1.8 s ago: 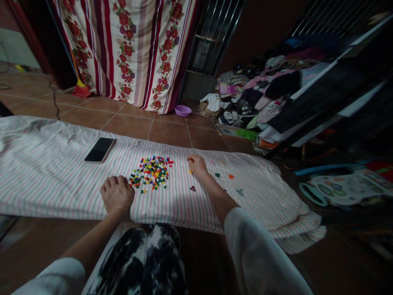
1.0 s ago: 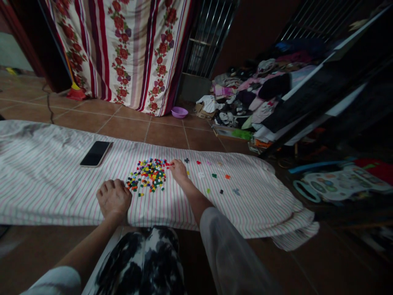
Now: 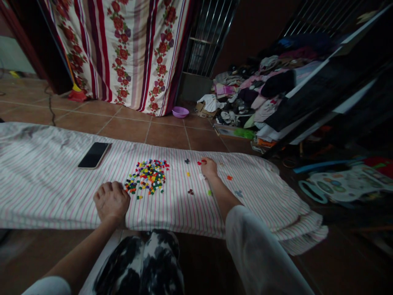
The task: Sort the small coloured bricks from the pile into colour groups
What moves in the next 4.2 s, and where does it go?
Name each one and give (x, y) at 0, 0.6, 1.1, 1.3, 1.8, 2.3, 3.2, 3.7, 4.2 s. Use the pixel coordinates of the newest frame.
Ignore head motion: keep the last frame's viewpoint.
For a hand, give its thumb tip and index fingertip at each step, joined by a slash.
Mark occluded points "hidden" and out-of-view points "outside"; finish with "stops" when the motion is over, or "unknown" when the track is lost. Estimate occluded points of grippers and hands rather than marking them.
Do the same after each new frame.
pink brick: hidden hidden hidden hidden (165, 161) (165, 161) (173, 156) (212, 159) (211, 163)

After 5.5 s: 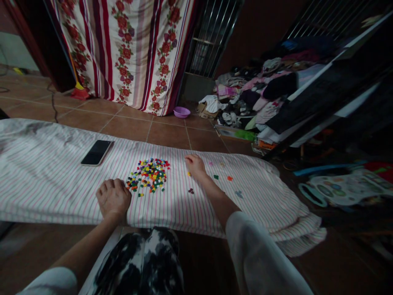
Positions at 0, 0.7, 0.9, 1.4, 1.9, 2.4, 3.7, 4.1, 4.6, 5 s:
black brick: hidden (165, 160) (165, 160) (169, 160) (178, 170) (228, 191) (228, 196) (229, 197) (224, 194) (224, 194)
right hand: (188, 160)/(183, 159) (166, 163)/(164, 162) (165, 164)/(164, 162) (170, 162)/(166, 159) (179, 172)/(174, 168) (226, 191)/(221, 188) (222, 194)/(219, 189) (226, 195)/(222, 190) (226, 196)/(223, 188) (224, 190)/(222, 183)

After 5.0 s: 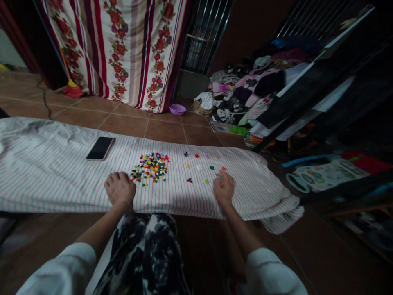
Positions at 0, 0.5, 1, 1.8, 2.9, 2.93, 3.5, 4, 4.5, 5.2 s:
yellow brick: hidden hidden (162, 161) (182, 158) (187, 165) stops
right hand: (218, 178)/(217, 172) (169, 163)/(163, 163) (163, 162)/(162, 162) (181, 160)/(179, 158) (189, 168)/(185, 164) (189, 168)/(185, 164) (189, 168)/(186, 163) (174, 168)/(168, 165) (168, 171)/(165, 167) (169, 171)/(164, 167)

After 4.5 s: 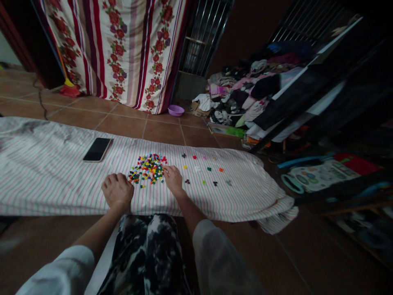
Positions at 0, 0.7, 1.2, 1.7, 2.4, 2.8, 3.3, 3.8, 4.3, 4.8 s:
yellow brick: (163, 169) (164, 168) (168, 170) (184, 164) (184, 166) (183, 166) (183, 167) (184, 167) (184, 167) hidden
right hand: (165, 172)/(162, 168) (167, 172)/(162, 168) (168, 172)/(165, 171) (184, 164)/(181, 162) (185, 167)/(181, 165) (184, 168)/(181, 163) (184, 168)/(179, 167) (182, 167)/(179, 164) (165, 178)/(164, 177) (162, 182)/(161, 180)

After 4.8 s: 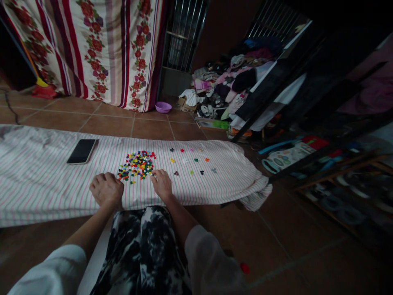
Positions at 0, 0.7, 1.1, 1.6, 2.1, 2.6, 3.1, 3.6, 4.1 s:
dark green brick: (152, 175) (154, 173) (170, 162) (198, 157) stops
right hand: (152, 176)/(151, 174) (159, 176)/(153, 173) (172, 166)/(168, 163) (202, 158)/(197, 155) (200, 161)/(194, 158) (200, 158)/(195, 154) (155, 174)/(150, 170) (144, 179)/(140, 173) (144, 177)/(142, 171)

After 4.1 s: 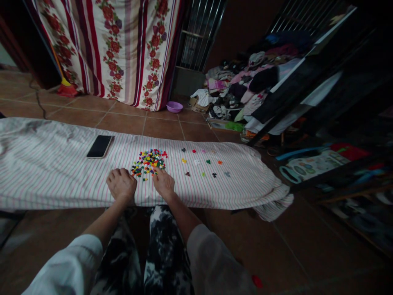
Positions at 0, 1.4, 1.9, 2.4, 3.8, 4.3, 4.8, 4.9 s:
red brick: (155, 171) hidden (164, 169) hidden hidden (192, 151) (190, 151) (194, 151)

